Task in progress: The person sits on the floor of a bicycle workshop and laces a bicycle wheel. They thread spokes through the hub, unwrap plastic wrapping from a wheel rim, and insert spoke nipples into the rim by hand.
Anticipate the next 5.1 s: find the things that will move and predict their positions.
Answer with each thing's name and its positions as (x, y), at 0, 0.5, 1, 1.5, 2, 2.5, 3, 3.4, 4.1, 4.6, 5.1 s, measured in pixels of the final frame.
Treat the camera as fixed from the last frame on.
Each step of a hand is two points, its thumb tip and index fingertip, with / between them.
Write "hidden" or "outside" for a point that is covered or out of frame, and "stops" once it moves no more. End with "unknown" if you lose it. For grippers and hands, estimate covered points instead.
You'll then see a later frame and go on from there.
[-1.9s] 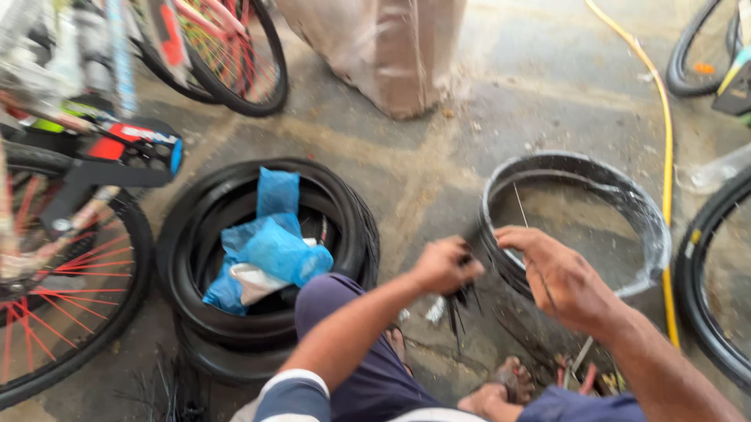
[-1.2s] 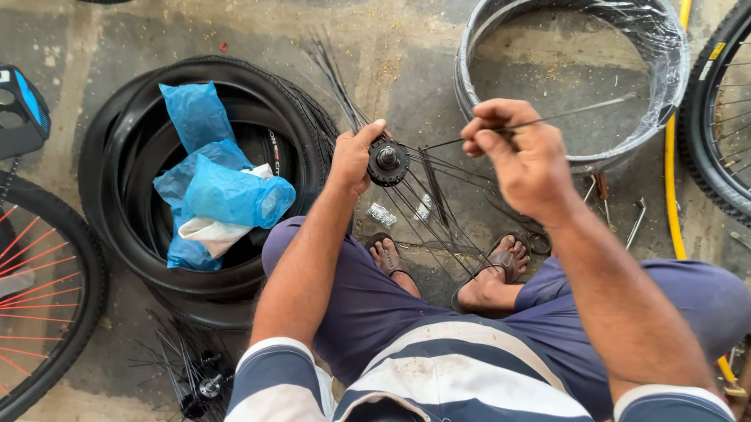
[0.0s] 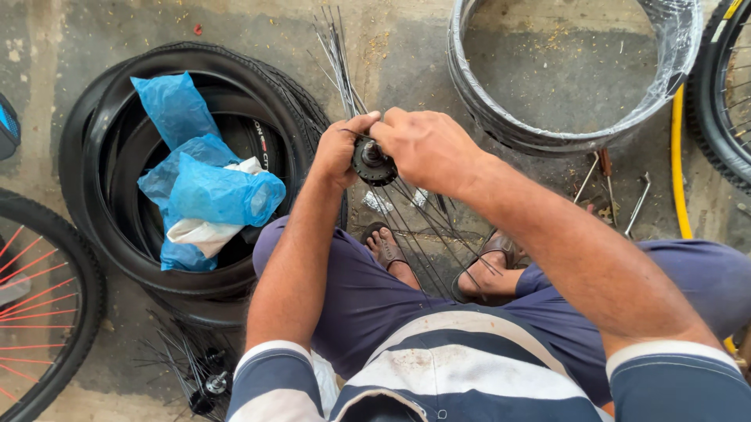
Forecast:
black wheel hub with spokes: (374, 159) (372, 158) (379, 161) (375, 161) (341, 149) (343, 144) (337, 150) (341, 146) (400, 168) (426, 181) (418, 177)
bunch of loose black spokes: (444, 209) (444, 209) (444, 209) (444, 209) (444, 209) (399, 82) (430, 52) (455, 22) (523, 169) (496, 199) (483, 181)
single black spoke: (366, 135) (442, 175) hidden hidden hidden hidden hidden hidden hidden hidden hidden
left hand: (372, 113)/(379, 125) (370, 114)/(382, 129) (377, 119)/(389, 131) (372, 120)/(384, 112) (317, 110)/(325, 114) (317, 111)/(314, 123) (308, 114)/(315, 120) (317, 107)/(322, 113) (371, 131)/(380, 137) (401, 143)/(409, 150) (393, 139)/(402, 147)
right hand: (394, 146)/(386, 141) (417, 160)/(412, 149) (416, 114)/(406, 114) (406, 100)/(410, 71) (445, 163)/(459, 160) (430, 173)/(431, 172) (454, 163)/(453, 163) (471, 148)/(469, 147) (520, 150)/(500, 145) (487, 165)/(475, 167) (472, 149)/(465, 157)

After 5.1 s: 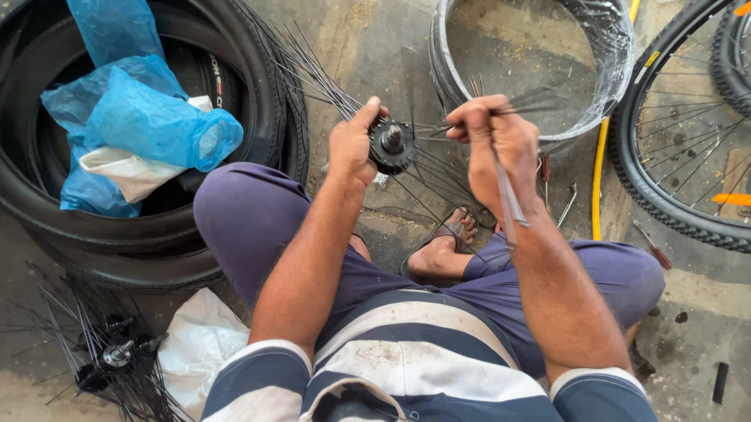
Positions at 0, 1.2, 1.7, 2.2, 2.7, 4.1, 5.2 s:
bunch of loose black spokes: (490, 123) (509, 133) (507, 132) (479, 151) (454, 164) (514, 110) (444, 137)
right hand: (471, 103)/(459, 114) (463, 117)/(453, 122) (450, 116)/(443, 123) (421, 128)/(429, 121) (424, 154)/(427, 149) (500, 110)/(486, 114) (434, 138)/(435, 133)

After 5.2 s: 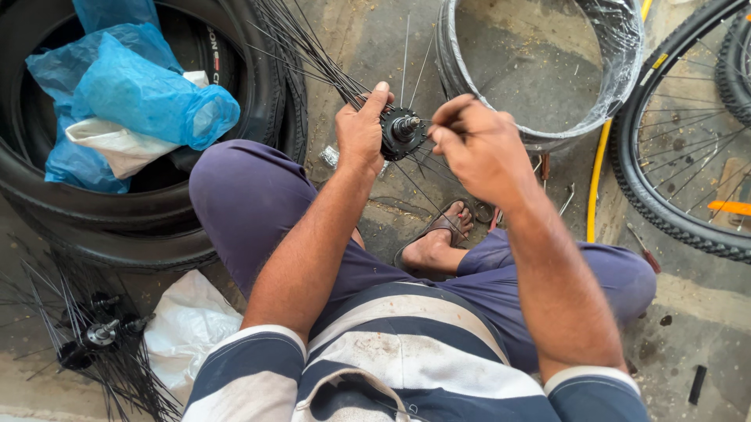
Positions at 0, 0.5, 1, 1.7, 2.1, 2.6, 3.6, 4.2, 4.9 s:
black wheel hub with spokes: (401, 131) (398, 125) (397, 126) (394, 124) (394, 122) (393, 123) (420, 109) (458, 116) (480, 148)
bunch of loose black spokes: (452, 127) (472, 159) (460, 153) (472, 138) (506, 159) (460, 149) hidden hidden hidden
left hand: (381, 86)/(386, 97) (374, 81)/(379, 90) (373, 81)/(380, 91) (369, 79)/(375, 88) (368, 79)/(374, 88) (369, 78)/(375, 88) (413, 31)/(421, 66) (489, 39)/(484, 71) (531, 111)/(528, 101)
right hand: (438, 129)/(439, 123) (450, 144)/(456, 135) (440, 142)/(444, 136) (468, 137)/(464, 124) (470, 154)/(477, 146) (428, 145)/(435, 135) (535, 192)/(553, 176) (568, 179)/(581, 173) (565, 82)/(630, 38)

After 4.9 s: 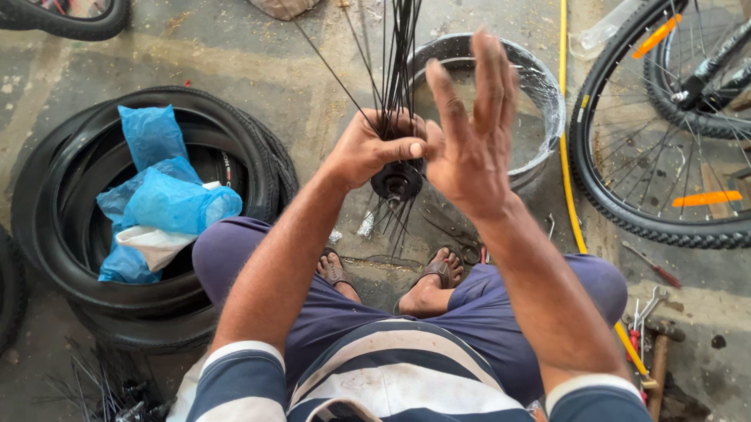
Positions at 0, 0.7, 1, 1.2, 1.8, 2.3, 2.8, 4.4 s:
black wheel hub with spokes: (397, 178) (404, 156) (412, 134) (401, 137) (358, 95) (334, 151) (338, 165) hidden
single black spoke: hidden hidden hidden (372, 212) (372, 212) (372, 212) (372, 212) (372, 164)
left hand: (420, 143)/(422, 139) (427, 103)/(425, 114) (429, 70)/(427, 85) (417, 66)/(416, 81) (352, 18)/(355, 33) (198, 19)/(231, 62) (199, 50)/(237, 88) unknown
right hand: (425, 118)/(433, 82) (427, 166)/(409, 153) (416, 185)/(390, 152) (396, 189)/(390, 138) (406, 206)/(389, 205) (407, 218)/(412, 204) (405, 228)/(413, 211) (391, 216)/(389, 210)

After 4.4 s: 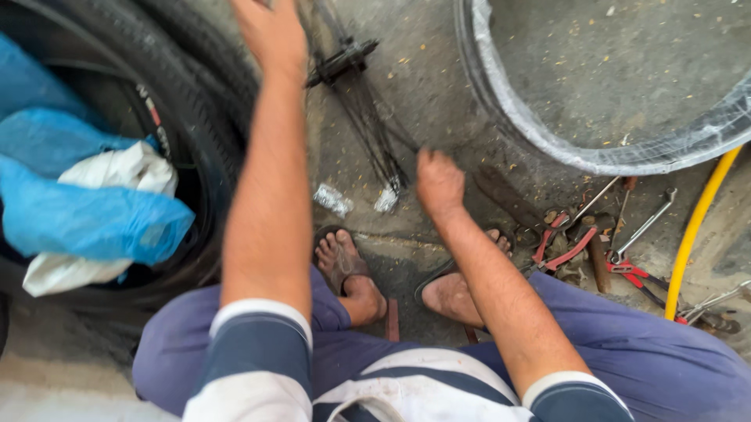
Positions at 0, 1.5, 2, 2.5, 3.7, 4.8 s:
plastic-wrapped bundle of rims: (616, 53) (616, 53) (616, 53) (616, 53) outside (742, 186)
right hand: (426, 159)/(424, 146) (421, 255)/(413, 245) (440, 252)/(444, 231) (730, 248)/(720, 240) outside (711, 231)/outside

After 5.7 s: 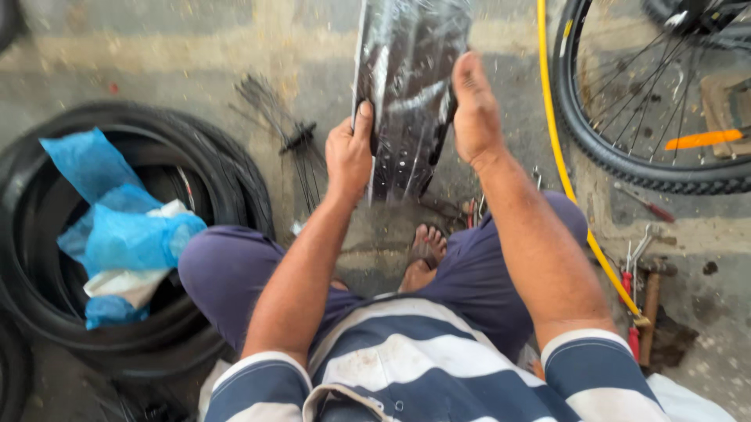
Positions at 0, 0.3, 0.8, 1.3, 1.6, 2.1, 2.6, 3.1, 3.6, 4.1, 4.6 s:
plastic-wrapped bundle of rims: (410, 91) (382, 77) (374, 82) (376, 79) (376, 74) (396, 84) (403, 88) (398, 87) (418, 84) (392, 54) (407, 94)
left hand: (365, 111)/(367, 143) (345, 61)/(347, 93) (337, 39)/(340, 69) (418, 171)/(418, 102) (398, 141)/(408, 130) (433, 68)/(433, 62) (436, 148)/(431, 132) (440, 175)/(431, 154) (425, 198)/(437, 177) (418, 191)/(424, 181) (434, 144)/(437, 132)
right hand: (461, 72)/(463, 53) (443, 89)/(441, 72) (392, 206)/(407, 199) (394, 198)/(404, 181) (393, 186)/(401, 175) (435, 37)/(420, 47) (435, 23)/(423, 33) (434, 10)/(422, 17) outside (420, 124)/(399, 138) (440, 36)/(424, 55)

